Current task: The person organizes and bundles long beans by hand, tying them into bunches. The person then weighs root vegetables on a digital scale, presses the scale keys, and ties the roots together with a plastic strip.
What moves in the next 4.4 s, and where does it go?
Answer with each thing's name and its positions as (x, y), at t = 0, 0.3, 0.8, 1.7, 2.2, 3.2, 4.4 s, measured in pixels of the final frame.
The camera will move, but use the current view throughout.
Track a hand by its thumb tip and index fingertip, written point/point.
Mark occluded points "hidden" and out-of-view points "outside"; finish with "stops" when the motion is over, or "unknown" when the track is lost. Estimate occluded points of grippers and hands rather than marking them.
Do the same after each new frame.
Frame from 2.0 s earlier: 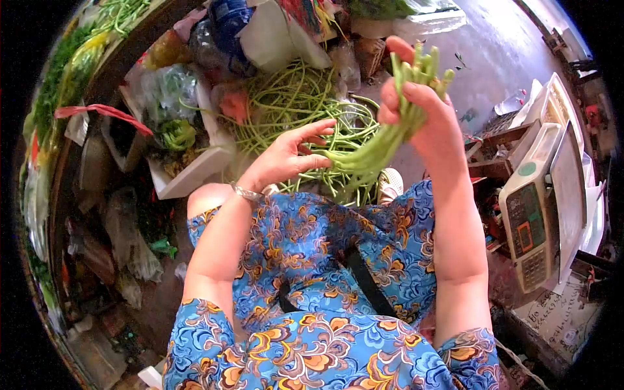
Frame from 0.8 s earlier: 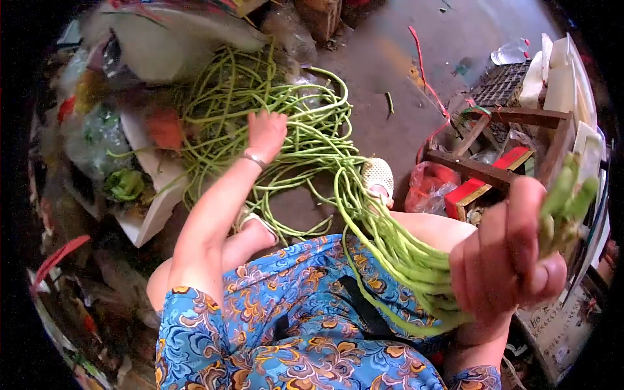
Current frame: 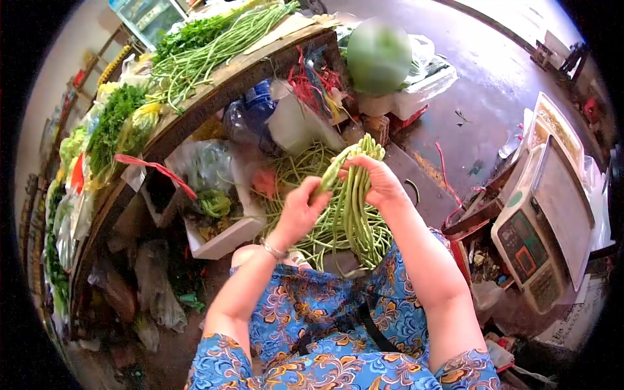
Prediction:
bundle of long green beans: (360, 195) (365, 194) (358, 210) (344, 193) (338, 198) (353, 193) (347, 201)
few long green beans: (329, 177) (334, 187) (294, 188) (331, 158) (297, 175) (315, 177) (302, 175)
left hand: (327, 194)/(323, 186) (328, 213)/(326, 213) (260, 157)/(272, 169) (305, 185)/(315, 186) (290, 165)/(302, 163) (322, 185)/(318, 184) (304, 181)/(300, 159)
right hand: (352, 159)/(345, 157) (366, 149)/(359, 147) (341, 185)/(340, 184) (331, 182)/(329, 175) (320, 189)/(318, 184) (337, 169)/(343, 164) (340, 179)/(336, 174)

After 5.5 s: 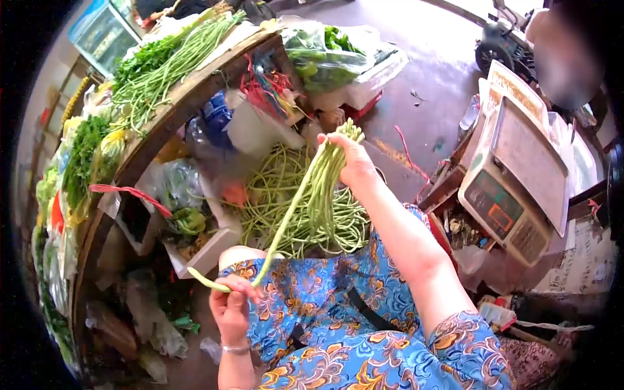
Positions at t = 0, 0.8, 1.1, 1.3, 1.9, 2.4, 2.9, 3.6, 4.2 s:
bundle of long green beans: (328, 174) (341, 166) (343, 166) (346, 172) (371, 165) (375, 172) (367, 170) (334, 164) (311, 178)
few long green beans: (281, 234) (260, 213) (264, 223) (267, 228) hidden hidden hidden hidden hidden
small handful of long green beans: hidden hidden hidden hidden hidden (306, 232) (307, 230) (241, 151) (262, 161)
left hand: (238, 289)/(240, 288) (171, 302)/(174, 296) (159, 299)/(162, 293) (158, 295)/(160, 290) (247, 198)/(239, 189) (306, 237)/(307, 236) (308, 235)/(307, 232) (235, 154)/(249, 160) (261, 170)/(268, 168)
right hand: (330, 137)/(326, 135) (356, 123)/(349, 118) (359, 124)/(355, 115) (358, 125)/(354, 119) (401, 120)/(398, 118) (402, 137)/(403, 135) (390, 134)/(388, 132) (328, 133)/(330, 129) (296, 160)/(293, 154)

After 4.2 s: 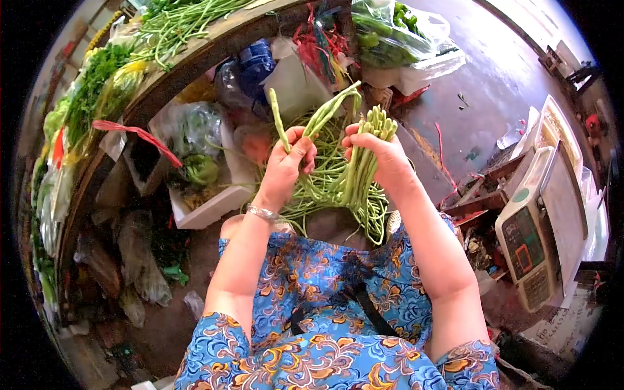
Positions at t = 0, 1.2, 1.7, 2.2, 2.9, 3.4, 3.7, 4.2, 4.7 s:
bundle of long green beans: (364, 164) (417, 141) (404, 159) (380, 177) (346, 160) (345, 165) (312, 191) (351, 177) (365, 160)
small handful of long green beans: (310, 129) (347, 148) (296, 126) (261, 139) (307, 150) (355, 123) (322, 141) (302, 129) (335, 151)
left hand: (307, 139)/(314, 138) (312, 166)/(309, 163) (292, 138)/(297, 148) (246, 120)/(249, 116) (284, 137)/(295, 139) (253, 124)/(280, 115) (320, 135)/(337, 141) (307, 147)/(314, 133) (333, 169)/(338, 150)
right hand: (353, 139)/(349, 130) (425, 117)/(418, 101) (402, 122)/(405, 116) (365, 152)/(369, 145) (347, 133)/(346, 125) (331, 148)/(335, 139) (303, 194)/(302, 184) (336, 170)/(337, 160) (353, 135)/(354, 124)

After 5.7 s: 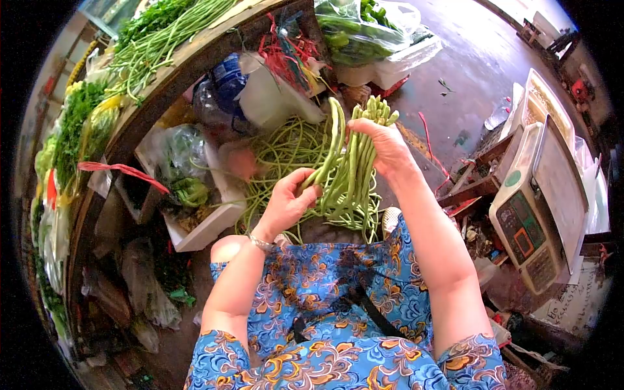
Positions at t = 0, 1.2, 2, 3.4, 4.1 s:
bundle of long green beans: (359, 158) (352, 166) (320, 188) (348, 165) (319, 187)
left hand: (319, 188)/(323, 177) (317, 202)/(327, 183) (286, 155)/(300, 147) (334, 184)/(309, 138) (336, 200)/(333, 168)
right hand: (352, 124)/(354, 117) (338, 138)/(340, 120) (307, 178)/(299, 160) (337, 135)/(333, 121) (312, 182)/(312, 125)

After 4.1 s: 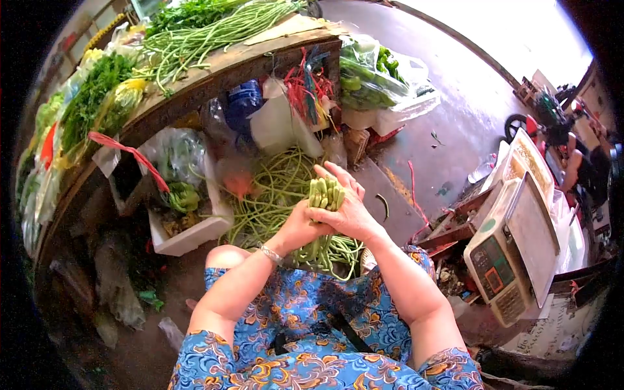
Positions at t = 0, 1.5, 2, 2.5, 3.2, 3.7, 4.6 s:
bundle of long green beans: (323, 214) (270, 199) (275, 194) (300, 215) (343, 238) (353, 272) (344, 313)
yellow plastic tie strip: hidden (325, 115) (326, 122) (323, 154) (378, 262) (353, 268) (383, 312)
left hand: (336, 228)/(337, 200) (293, 210)/(290, 202) (295, 202)/(293, 195) (312, 227)/(310, 224) (358, 241)/(358, 228) (368, 274)/(364, 261) (376, 319)/(386, 309)
right hand: (316, 210)/(327, 161) (335, 133)/(343, 118) (331, 139)/(329, 140) (348, 188)/(348, 187) (405, 312)/(410, 309) (379, 279)/(372, 280) (390, 320)/(393, 316)

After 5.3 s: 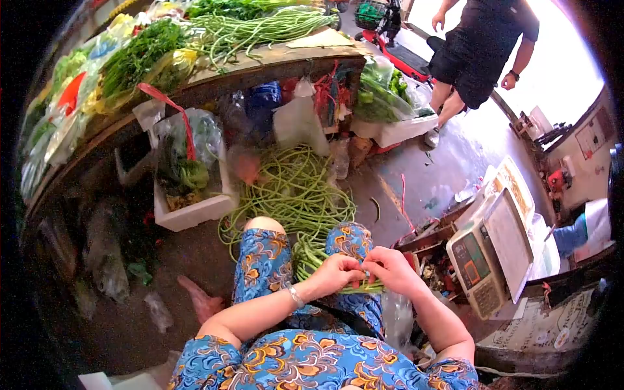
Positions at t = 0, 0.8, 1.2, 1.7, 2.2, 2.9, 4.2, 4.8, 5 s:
bundle of long green beans: (330, 273) (313, 248) (328, 258) (343, 261) (371, 253) (366, 267) (348, 297) stops
yellow plastic tie strip: (364, 273) (345, 239) (349, 242) (355, 244) (378, 232) (383, 264) (356, 298) stops
clear plastic bag: (299, 123) (303, 122) (354, 138) (471, 137) (476, 141) hidden hidden hidden hidden
left hand: (363, 276)/(363, 279) (346, 249)/(348, 255) (351, 252)/(349, 258) (356, 256)/(354, 259) (380, 247)/(378, 251) (380, 267)/(382, 267) (356, 290)/(355, 295) (351, 287)/(353, 292) (351, 286)/(351, 293)
right hand: (365, 266)/(368, 269) (320, 131)/(323, 132) (391, 147)/(393, 152) (498, 145)/(494, 147) (500, 135)/(498, 130) (385, 259)/(381, 253) (362, 295)/(364, 287) stops

